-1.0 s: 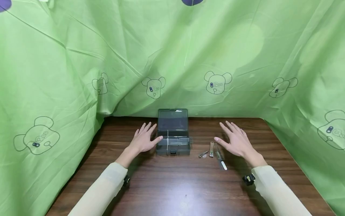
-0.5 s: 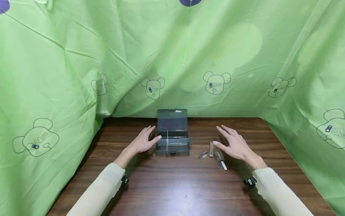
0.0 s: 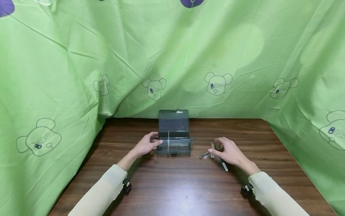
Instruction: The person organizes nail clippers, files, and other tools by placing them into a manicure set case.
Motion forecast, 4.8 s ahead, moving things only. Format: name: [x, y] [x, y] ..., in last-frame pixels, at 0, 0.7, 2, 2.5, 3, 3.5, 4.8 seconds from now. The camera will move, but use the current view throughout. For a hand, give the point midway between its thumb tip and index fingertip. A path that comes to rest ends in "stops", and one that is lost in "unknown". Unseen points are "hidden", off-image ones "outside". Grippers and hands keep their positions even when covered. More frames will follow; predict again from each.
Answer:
large silver nail clipper: [212, 151] [211, 148] [203, 139] [189, 142] [179, 144] [179, 146] [180, 150]
white-handled manicure tool: [224, 164] [229, 164] hidden hidden [233, 159] stops
right hand: [212, 147] [213, 150] [206, 143] [189, 144] [179, 147] [179, 148] [196, 143]

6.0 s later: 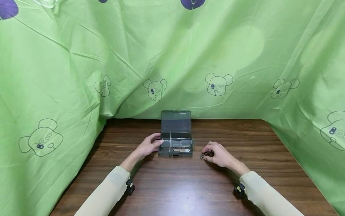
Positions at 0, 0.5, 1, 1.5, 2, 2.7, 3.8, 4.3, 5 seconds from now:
small metal nail clipper: [204, 155] [203, 156] [196, 149] [196, 145] [183, 145] [178, 146] [178, 155] stops
right hand: [203, 157] [202, 158] [198, 152] [197, 147] [184, 145] [178, 147] [220, 149] [226, 151] [224, 151]

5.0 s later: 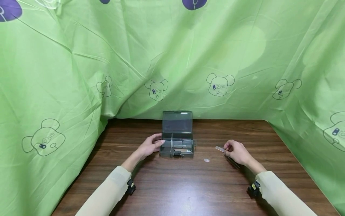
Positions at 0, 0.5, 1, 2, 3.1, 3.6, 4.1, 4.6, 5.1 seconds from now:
flat metal nail file: [222, 149] [220, 149] [203, 140] [180, 136] [182, 143] stops
white-handled manicure tool: [236, 160] [236, 160] [236, 160] [236, 160] [236, 160] [236, 160] [234, 159] [234, 156] [215, 144]
right hand: [226, 152] [224, 151] [206, 143] [182, 138] [202, 141] [226, 151] [235, 160] [234, 156] [213, 146]

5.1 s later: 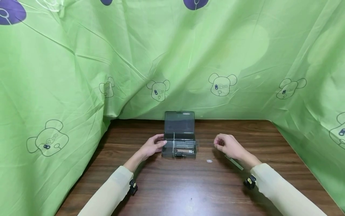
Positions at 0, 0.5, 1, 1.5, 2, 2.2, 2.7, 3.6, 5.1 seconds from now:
white-handled manicure tool: [217, 145] [199, 139] [187, 134] [185, 137] [185, 141] stops
metal tweezers: [234, 162] [234, 162] [234, 162] [234, 162] [234, 162] [234, 162] [234, 162] [230, 161] [183, 135]
right hand: [216, 147] [197, 140] [186, 137] [185, 138] [191, 140] [200, 143] [225, 152] [233, 163] [185, 137]

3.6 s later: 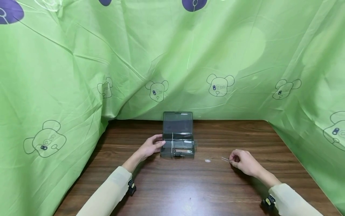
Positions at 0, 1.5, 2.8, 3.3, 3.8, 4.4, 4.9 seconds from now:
metal tweezers: [228, 160] [182, 135] [182, 143] stops
small translucent oval piece: [208, 161] [208, 161] [208, 161] [208, 161] [207, 160] [199, 155] [186, 149]
right hand: [231, 162] [183, 137] [197, 146] [208, 158] [207, 162] [200, 157] [186, 151]

